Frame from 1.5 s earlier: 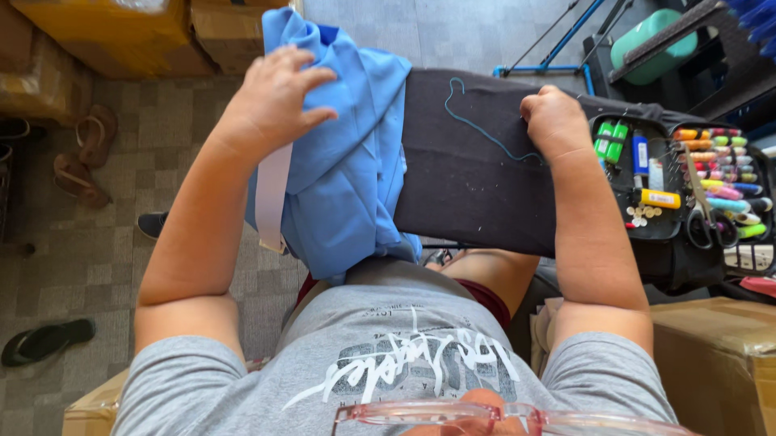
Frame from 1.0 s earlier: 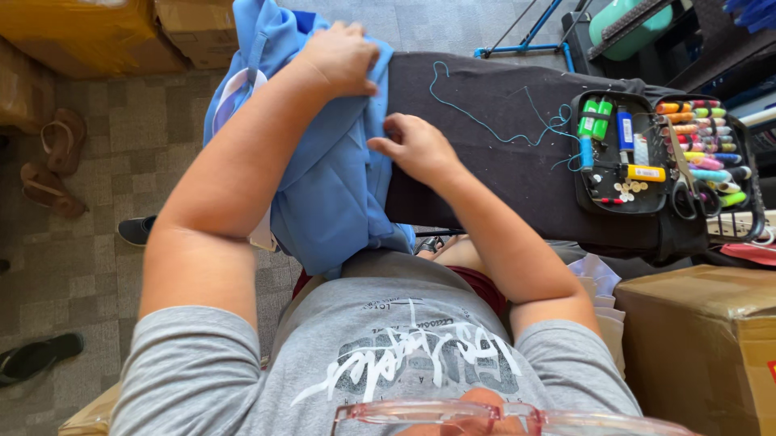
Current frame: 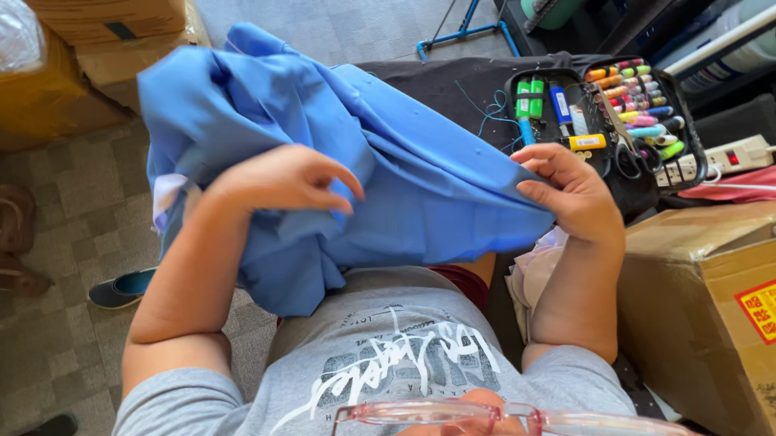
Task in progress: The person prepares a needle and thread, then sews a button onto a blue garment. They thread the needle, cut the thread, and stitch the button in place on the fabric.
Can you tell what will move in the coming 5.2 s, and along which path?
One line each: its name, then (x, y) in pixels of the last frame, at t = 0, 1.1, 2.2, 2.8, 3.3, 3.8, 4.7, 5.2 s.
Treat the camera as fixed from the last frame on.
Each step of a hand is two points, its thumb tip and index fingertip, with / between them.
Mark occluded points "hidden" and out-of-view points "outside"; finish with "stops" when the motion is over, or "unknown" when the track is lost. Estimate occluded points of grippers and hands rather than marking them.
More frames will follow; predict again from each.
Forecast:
blue garment with white collar: (346, 163) (337, 187) (372, 171) (343, 171) (334, 172) (293, 170) (289, 239) (332, 213)
left hand: (346, 207)/(355, 194) (298, 72)/(290, 67) outside outside (220, 29)/(219, 14) (251, 142)/(199, 84) (203, 62)/(186, 42) (321, 36)/(330, 6)
right hand: (524, 189)/(521, 158) (606, 329)/(594, 326) (582, 262)/(577, 247) (510, 221)/(508, 210) (516, 196)/(526, 173) (370, 56)/(362, 48) (497, 82)/(489, 71) outside

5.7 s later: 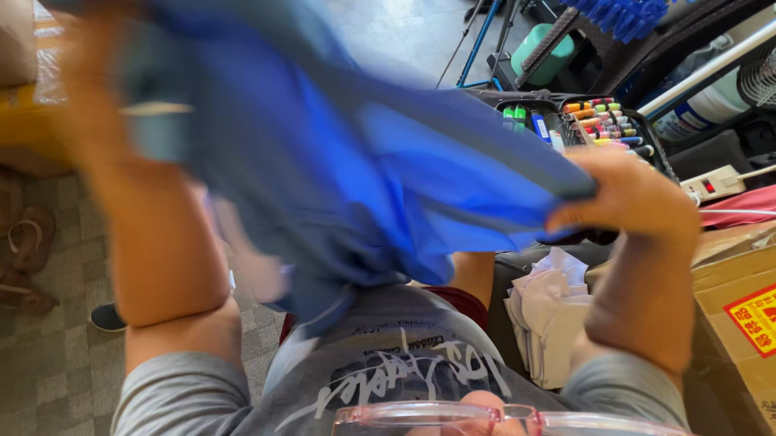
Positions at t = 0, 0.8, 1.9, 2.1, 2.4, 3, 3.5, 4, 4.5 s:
blue garment with white collar: (339, 163) (324, 163) (299, 180) (301, 168) (310, 172) (315, 169) (301, 170) (290, 170) (289, 169)
small white button: hidden hidden hidden hidden hidden (535, 185) (519, 193) (438, 214) (434, 218)
left hand: (263, 77)/(267, 44) (436, 189)/(466, 141) (387, 215)/(389, 210) (421, 232)/(419, 219) (438, 222)/(431, 217) (429, 211)/(425, 218) (431, 213)/(426, 217) (433, 207)/(432, 216) (431, 219)/(430, 219)
right hand: (551, 221)/(546, 189) (451, 198)/(444, 179) (501, 242)/(499, 242) (499, 247)/(497, 246) (534, 241)/(532, 237) (539, 186)/(540, 179) (516, 194)/(524, 192) (442, 222)/(441, 214) (439, 224)/(436, 216)

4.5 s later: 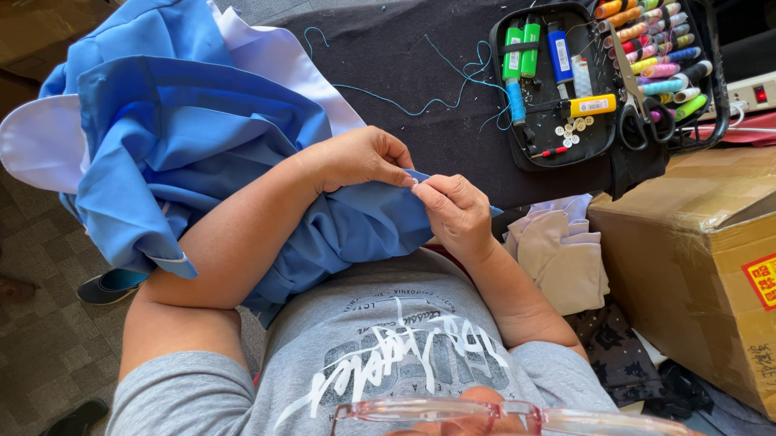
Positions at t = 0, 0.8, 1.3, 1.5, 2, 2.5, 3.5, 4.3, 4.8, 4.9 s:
needle with blue thread: (451, 104) (451, 104) (451, 104) (451, 104) (451, 104) (451, 104) (423, 108) (462, 101) stops
left hand: (410, 184)/(410, 182) (411, 180)/(410, 178) (411, 177)/(413, 176) (412, 177)/(415, 176) (413, 180)/(412, 176) (417, 168)/(413, 170) stops
right hand: (420, 191)/(414, 186) (422, 181)/(425, 177) (425, 180)/(425, 178) (426, 179)/(425, 179) (423, 182)/(425, 179) (426, 178)/(427, 178) (423, 48)/(417, 46) (435, 170)/(428, 165) (446, 160)/(443, 154) (446, 167)/(445, 158)

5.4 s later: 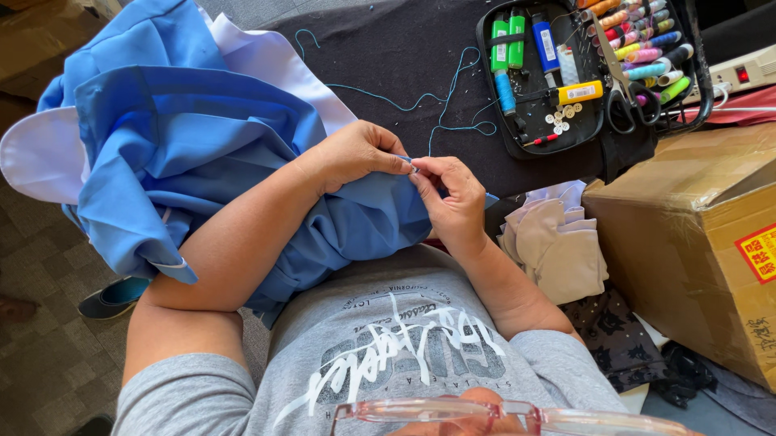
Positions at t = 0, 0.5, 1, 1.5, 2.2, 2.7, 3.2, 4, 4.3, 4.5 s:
blue garment with white collar: (221, 157) (225, 156) (225, 158) (228, 158) (228, 158) (230, 158) (233, 166) stops
needle with blue thread: (445, 103) (447, 103) (446, 102) (447, 102) (446, 102) (447, 101) (441, 121) (421, 129) (569, 159) (487, 189)
right hand: (413, 174)/(416, 162) (414, 175)/(415, 162) (431, 162)/(429, 152) (428, 171)/(423, 164) (428, 172)/(424, 167) (422, 174)/(419, 158) (557, 155)/(559, 153) (444, 165)/(445, 166) outside/(767, 146) (522, 168)/(527, 165)

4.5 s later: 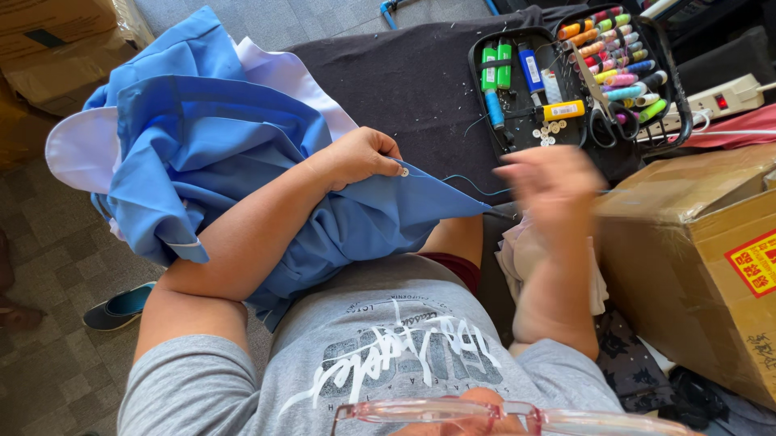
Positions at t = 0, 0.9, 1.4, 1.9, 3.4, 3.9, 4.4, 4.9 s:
small white button: (404, 172) (402, 172) (401, 171) (402, 171) hidden hidden (402, 152) (405, 157)
needle with blue thread: (479, 189) (451, 201) (491, 175) (489, 176) (414, 149) (411, 148) (441, 139) (439, 155)
left hand: (401, 173)/(399, 172) (399, 175)/(394, 169) (399, 172)/(391, 165) (398, 173)/(391, 167) (404, 147)/(399, 140) (403, 149)/(399, 138) (396, 153)/(395, 146) (399, 160)/(400, 155)
right hand: (511, 169)/(516, 166) (452, 183)/(441, 175) (416, 179)/(412, 172) (414, 182)/(411, 174) (417, 136)/(411, 138) (414, 138)/(411, 136) (525, 66)/(525, 83) (456, 131)/(441, 125)

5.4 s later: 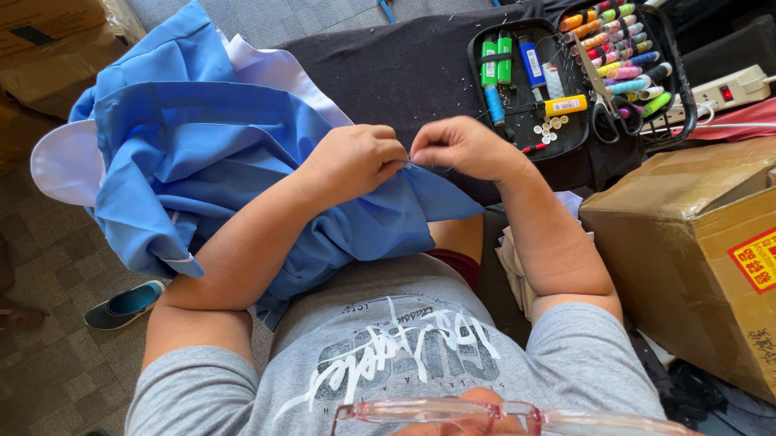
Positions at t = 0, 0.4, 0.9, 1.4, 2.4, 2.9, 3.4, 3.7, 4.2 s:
needle with blue thread: (412, 165) (495, 107) (413, 161) (455, 90) stops
right hand: (421, 156)/(418, 155) (613, 32)/(614, 28) (421, 154)/(416, 149) (500, 30)/(501, 34) (412, 159)/(408, 156) stops

